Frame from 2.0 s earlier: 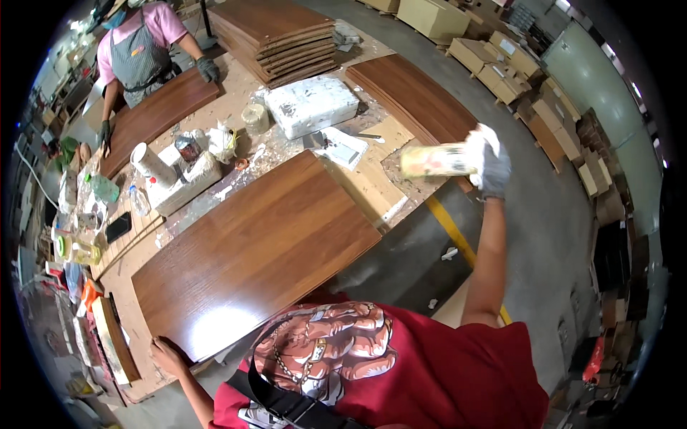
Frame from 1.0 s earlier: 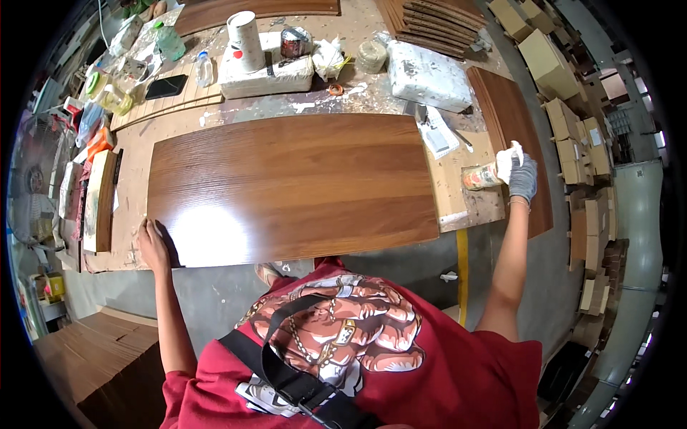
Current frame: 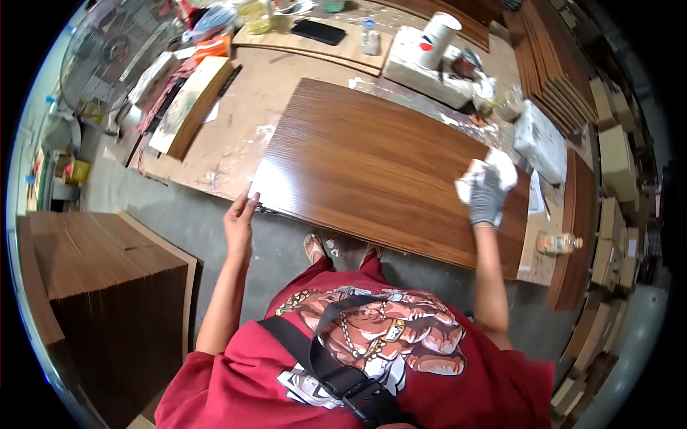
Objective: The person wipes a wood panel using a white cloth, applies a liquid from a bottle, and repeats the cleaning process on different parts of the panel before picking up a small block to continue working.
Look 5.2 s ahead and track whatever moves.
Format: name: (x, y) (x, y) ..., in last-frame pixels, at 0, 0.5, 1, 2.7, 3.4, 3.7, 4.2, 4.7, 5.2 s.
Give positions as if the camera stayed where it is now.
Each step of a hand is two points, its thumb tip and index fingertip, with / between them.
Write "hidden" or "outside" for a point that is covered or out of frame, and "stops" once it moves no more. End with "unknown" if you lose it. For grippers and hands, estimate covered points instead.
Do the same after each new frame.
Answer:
white wiping cloth: (485, 175) (303, 96) (275, 151) (512, 234) (480, 179) (441, 169) (425, 118) (520, 191) (474, 185)
left hand: (255, 198)/(251, 185) (259, 202)/(256, 189) (229, 205)/(236, 196) (349, 182)/(354, 158) (349, 177)/(352, 154) (342, 175)/(343, 150) (332, 171)/(327, 145) (338, 171)/(332, 144) (297, 165)/(270, 148)
right hand: (486, 176)/(484, 166) (302, 104)/(302, 92) (269, 170)/(267, 151) (502, 237)/(510, 231) (464, 184)/(469, 177) (431, 178)/(435, 166) (416, 125)/(418, 121) (504, 196)/(511, 188) (498, 208)/(492, 184)

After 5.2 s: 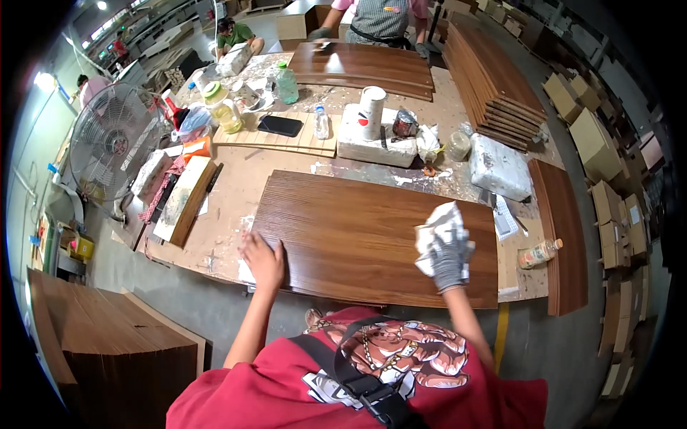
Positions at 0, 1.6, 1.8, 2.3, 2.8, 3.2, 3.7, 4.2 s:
white wiping cloth: (440, 233) (456, 217) (413, 208) (261, 197) (270, 239) (298, 295) (449, 279) (521, 293)
left hand: (280, 243)/(256, 231) (253, 279)/(230, 273) (258, 285)/(237, 293) (258, 281)/(260, 292) (223, 295)/(236, 295) (200, 257)/(214, 263) (337, 217)/(340, 210) (370, 229)/(365, 207)
right hand: (468, 246)/(457, 226) (460, 207)/(466, 201) (422, 203)/(425, 191) (267, 195)/(268, 179) (286, 239)/(278, 217) (300, 299)/(288, 278) (425, 258)/(428, 253) (493, 284)/(498, 277)

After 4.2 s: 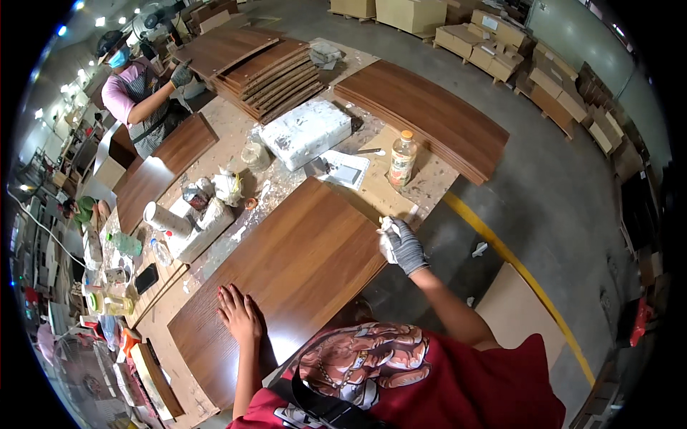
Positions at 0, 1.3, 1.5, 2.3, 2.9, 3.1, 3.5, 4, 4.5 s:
white wiping cloth: (391, 237) (390, 195) (341, 169) (277, 177) stops
small sanding block: (320, 166) (320, 166) (320, 166) (320, 166) (328, 172) (327, 179) (336, 191) (331, 190) (403, 245)
left hand: (246, 298)/(229, 286) (250, 298)/(231, 289) (252, 298)/(229, 294) (250, 299)/(229, 293) (266, 260)/(249, 249) (269, 261)/(257, 247) (276, 258)/(263, 243) (276, 258)/(263, 244) (271, 260)/(261, 246)
right hand: (384, 231)/(384, 220) (397, 179)/(397, 181) (340, 166)/(338, 163) (346, 181)/(343, 175) (337, 177)/(326, 167) (333, 182)/(321, 172) (346, 196)/(332, 182) (338, 193)/(328, 180) (409, 262)/(404, 250)

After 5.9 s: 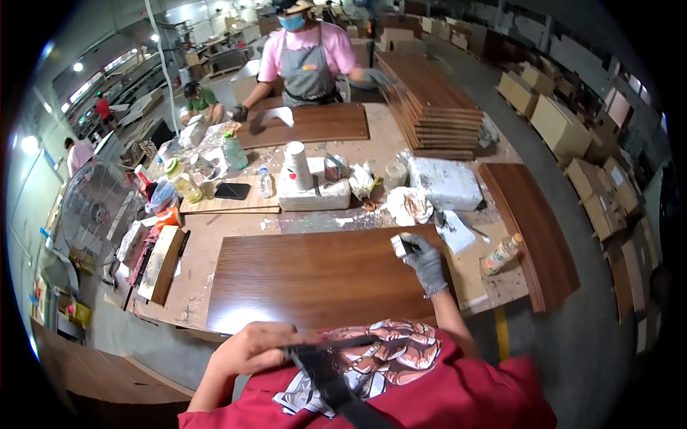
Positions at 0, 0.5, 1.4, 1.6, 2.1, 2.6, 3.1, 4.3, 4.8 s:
small sanding block: (400, 246) (435, 212) (435, 212) (435, 212) (435, 212) (435, 212) (435, 212) hidden hidden
white Pepsi paper cup: (297, 165) (297, 165) (271, 179) (295, 211) (314, 206) (355, 219) (333, 216) stops
small gray putty card: hidden hidden (456, 229) (456, 229) (456, 229) (457, 229) (349, 203) (288, 207) (290, 206)
thin metal scraper blade: (316, 186) (316, 186) (316, 186) (316, 186) (316, 186) (316, 186) (316, 186) (314, 183) (311, 170)
left hand: (293, 354)/(312, 339) (352, 329)/(384, 318) (273, 168)/(253, 163) (298, 205)/(279, 194) (320, 198)/(308, 177) (348, 218)/(344, 207) (348, 218)/(346, 212) (300, 213)/(283, 206) (301, 213)/(284, 203)
right hand: (401, 255)/(403, 238) (466, 235)/(470, 224) (465, 256)/(470, 244) (460, 255)/(464, 243) (460, 253)/(464, 243) (455, 242)/(464, 229) (349, 217)/(345, 212) (320, 196)/(320, 189) (321, 166)/(323, 163)

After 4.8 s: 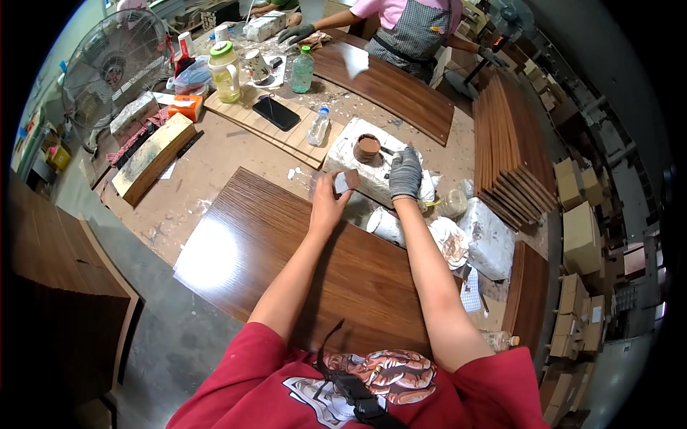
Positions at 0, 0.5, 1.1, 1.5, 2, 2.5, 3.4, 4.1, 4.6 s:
thin metal scraper blade: (386, 151) (372, 147) (383, 148) (388, 159) (374, 177) (370, 187) (373, 185) (369, 196) (372, 193)
right hand: (399, 153)/(401, 150) (386, 140)/(389, 142) (399, 148)/(395, 149) (407, 164)/(402, 165) (386, 181)/(382, 176) (383, 203)/(381, 195) (381, 198)/(380, 190) (381, 203)/(378, 198) (384, 194)/(382, 194)

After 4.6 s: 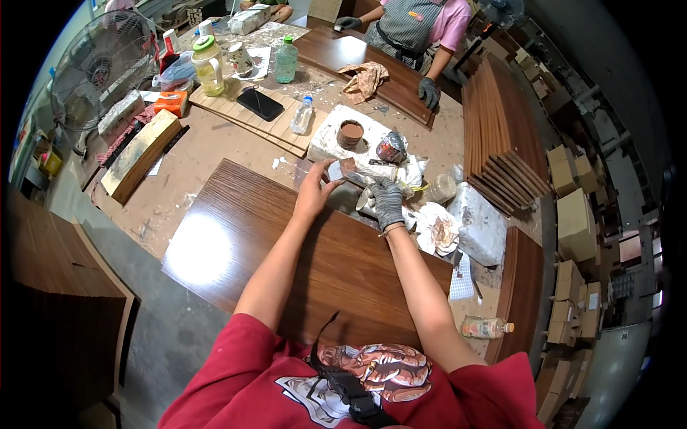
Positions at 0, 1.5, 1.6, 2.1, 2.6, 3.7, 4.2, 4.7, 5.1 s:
right hand: (370, 179)/(368, 180) (364, 199)/(363, 189) (368, 192)/(368, 183) (367, 185)/(366, 178) (360, 196)/(358, 187) (368, 190)/(368, 183) (362, 195)/(361, 187) (366, 190)/(366, 191) (374, 186)/(374, 183)

